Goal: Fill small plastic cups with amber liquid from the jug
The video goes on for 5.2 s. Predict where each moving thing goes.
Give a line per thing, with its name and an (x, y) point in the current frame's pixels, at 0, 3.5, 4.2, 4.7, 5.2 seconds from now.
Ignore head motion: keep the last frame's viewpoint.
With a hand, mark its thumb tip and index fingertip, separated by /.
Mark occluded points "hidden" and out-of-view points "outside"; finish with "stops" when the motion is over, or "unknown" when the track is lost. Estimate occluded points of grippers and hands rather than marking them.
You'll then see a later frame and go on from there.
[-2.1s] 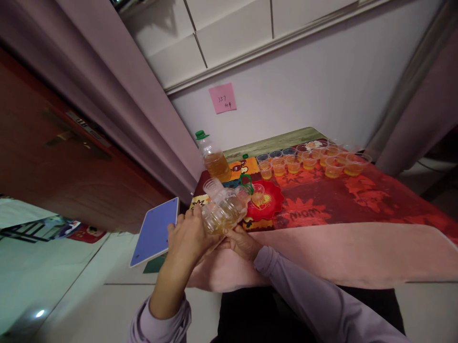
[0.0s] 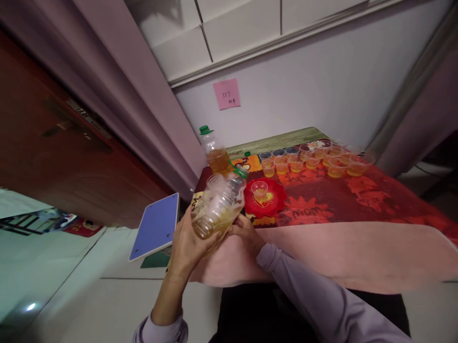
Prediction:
open clear jug with green handle: (218, 205) (200, 216) stops
small clear plastic cup: hidden (219, 183) (243, 180) (260, 195) (262, 194)
left hand: (217, 230)/(195, 205) (210, 240)/(194, 226) (210, 239)/(194, 225) stops
right hand: (225, 228)/(223, 215) (219, 188)/(221, 190) (245, 177)/(245, 179) (266, 198)/(262, 192) (218, 229)/(220, 220)

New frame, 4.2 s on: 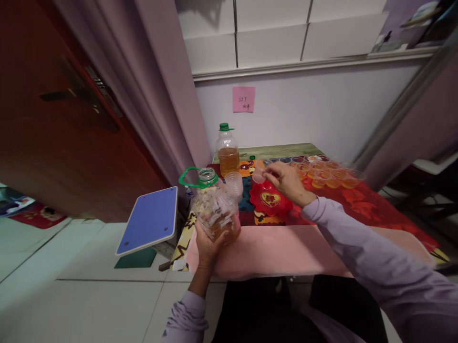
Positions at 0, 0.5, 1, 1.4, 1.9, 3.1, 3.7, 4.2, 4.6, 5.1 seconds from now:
open clear jug with green handle: (215, 208) (215, 208) (211, 207) (225, 204) (238, 205) (243, 205) (244, 203) stops
small clear plastic cup: (259, 177) (268, 195) stops
left hand: (228, 229)/(207, 216) (229, 227)/(206, 213) (226, 228)/(206, 213) (230, 225)/(205, 207) (236, 224)/(218, 201) (235, 224)/(221, 200) (236, 223)/(223, 199) (239, 221)/(223, 194) stops
right hand: (264, 174)/(263, 176) (275, 197)/(271, 192) (232, 222)/(231, 214) (238, 228)/(232, 214) (242, 224)/(231, 222) (245, 220)/(233, 218) stops

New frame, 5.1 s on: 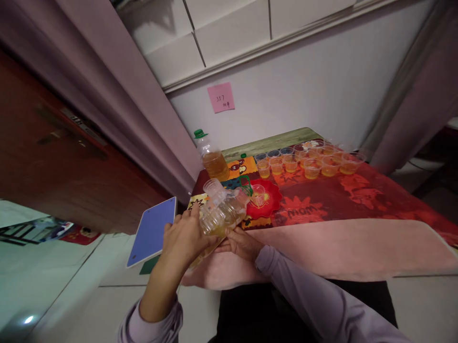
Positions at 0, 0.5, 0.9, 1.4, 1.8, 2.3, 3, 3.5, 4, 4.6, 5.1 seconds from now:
open clear jug with green handle: (223, 212) (224, 211) (224, 211) (223, 211) (224, 211) (224, 212) (224, 212) (225, 212) (221, 212) (186, 232) (189, 231)
left hand: (212, 236)/(198, 207) (213, 234)/(198, 207) (215, 233)/(198, 206) (213, 235)/(198, 204) (213, 235)/(198, 204) (212, 235)/(198, 206) (213, 235)/(197, 205) (213, 236)/(198, 207) (218, 235)/(197, 207) (200, 249)/(182, 239) (202, 250)/(184, 239)
right hand: (222, 231)/(216, 229) (222, 231)/(215, 228) (222, 230)/(216, 228) (221, 231)/(215, 228) (222, 231)/(216, 229) (221, 231)/(216, 228) (223, 231)/(215, 227) (222, 231)/(216, 227) (221, 232)/(218, 224) (224, 227)/(227, 223) (255, 198)/(257, 180)

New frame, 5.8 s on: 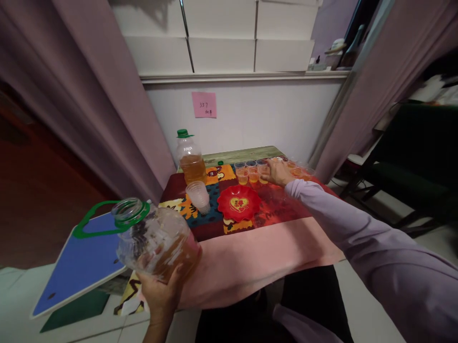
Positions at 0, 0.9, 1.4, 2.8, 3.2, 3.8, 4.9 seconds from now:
open clear jug with green handle: hidden (156, 245) (159, 245) (165, 241) stops
small clear plastic cup: (265, 174) (268, 179) (270, 183) stops
small clear plastic cup: hidden hidden hidden hidden hidden (199, 190) (237, 200)
right hand: (261, 175)/(264, 163) (266, 180)/(268, 169) (250, 201)/(256, 204) (251, 207)/(253, 203) (204, 199)/(199, 192) (201, 197)/(203, 197) (241, 203)/(238, 200)

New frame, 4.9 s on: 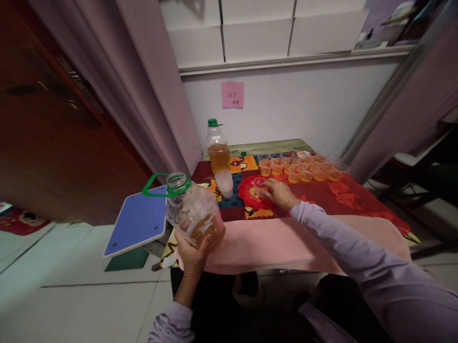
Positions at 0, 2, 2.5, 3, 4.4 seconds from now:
open clear jug with green handle: (195, 213) (194, 217) (191, 218) (204, 210) (225, 203)
left hand: (210, 233)/(187, 225) (209, 235)/(183, 225) (212, 236)/(182, 224) (213, 229)/(186, 216) (217, 221)/(203, 204)

